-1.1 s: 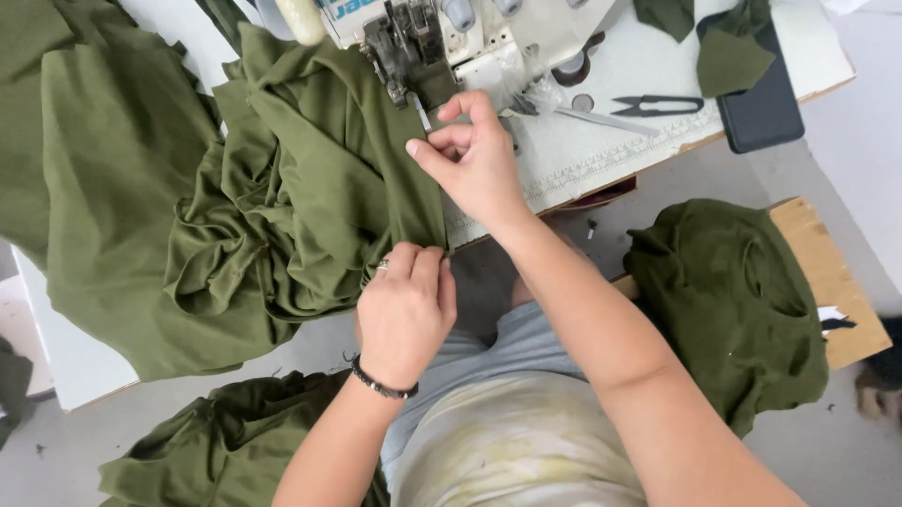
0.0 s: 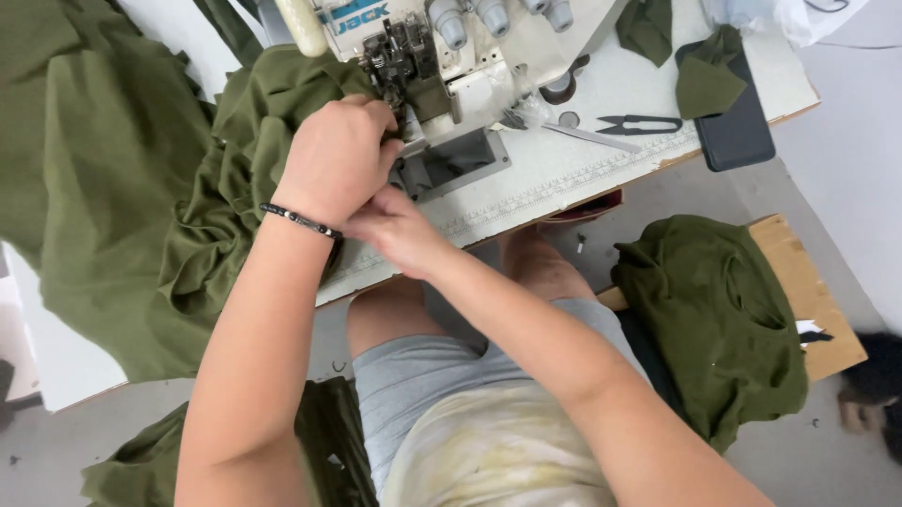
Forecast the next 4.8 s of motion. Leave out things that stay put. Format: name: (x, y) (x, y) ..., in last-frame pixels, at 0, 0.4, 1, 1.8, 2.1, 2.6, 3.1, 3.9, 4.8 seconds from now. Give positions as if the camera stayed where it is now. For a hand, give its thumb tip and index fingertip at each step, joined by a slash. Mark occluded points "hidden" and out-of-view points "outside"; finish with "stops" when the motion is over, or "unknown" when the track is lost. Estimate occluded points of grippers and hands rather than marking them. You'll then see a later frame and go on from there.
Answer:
olive green shirt fabric: (265, 180) (268, 186) (295, 181) (289, 174) (286, 174) (296, 173) (297, 176) (287, 176) (290, 172)
left hand: (388, 143)/(381, 138) (367, 129)/(360, 109) (421, 212)/(413, 194) (385, 155)/(385, 146) (396, 138)/(389, 131) (383, 118)/(388, 119) (378, 114)/(383, 120) (388, 144)/(399, 133) (410, 132)/(411, 130)
right hand: (353, 224)/(349, 212) (386, 127)/(386, 84) (419, 167)/(435, 152) (417, 187)/(442, 147) (419, 192)/(445, 147) (415, 171)/(447, 115) (417, 169)/(447, 112) (419, 169)/(411, 154) (415, 180)/(420, 167)

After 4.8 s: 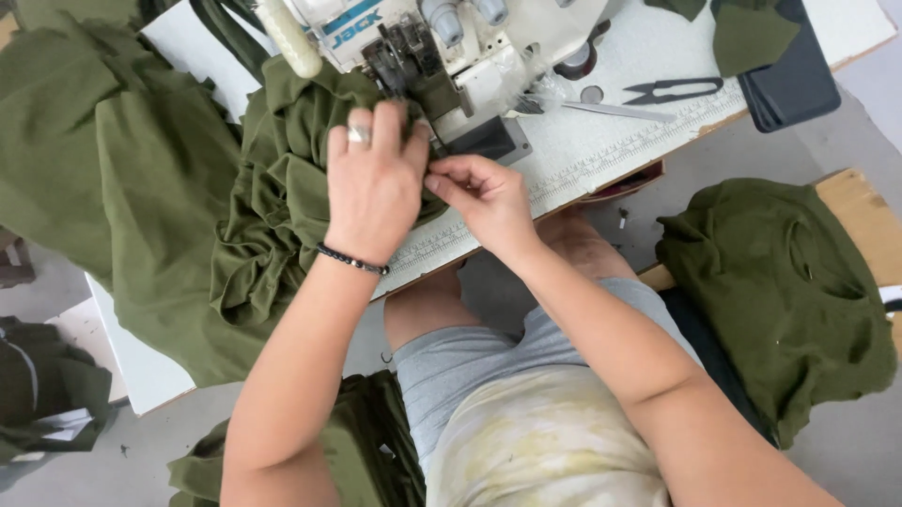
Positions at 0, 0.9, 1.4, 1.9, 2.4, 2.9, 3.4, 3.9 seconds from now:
olive green shirt fabric: (307, 186) (317, 186) (328, 194) (335, 199) (318, 194) (334, 187) (339, 202) (314, 228)
left hand: (416, 134)/(418, 131) (384, 248)/(369, 226) (421, 282)/(419, 274) (443, 287)/(430, 282) (443, 239)/(439, 229) (298, 47)/(306, 64) (330, 165)/(301, 136) (278, 173)/(265, 107)
right hand: (430, 179)/(434, 166) (427, 175)/(450, 158) (437, 180)/(427, 168) (435, 170)/(437, 186) (424, 174)/(433, 167) (432, 174)/(448, 182) (438, 190)/(437, 174) (370, 137)/(373, 116)

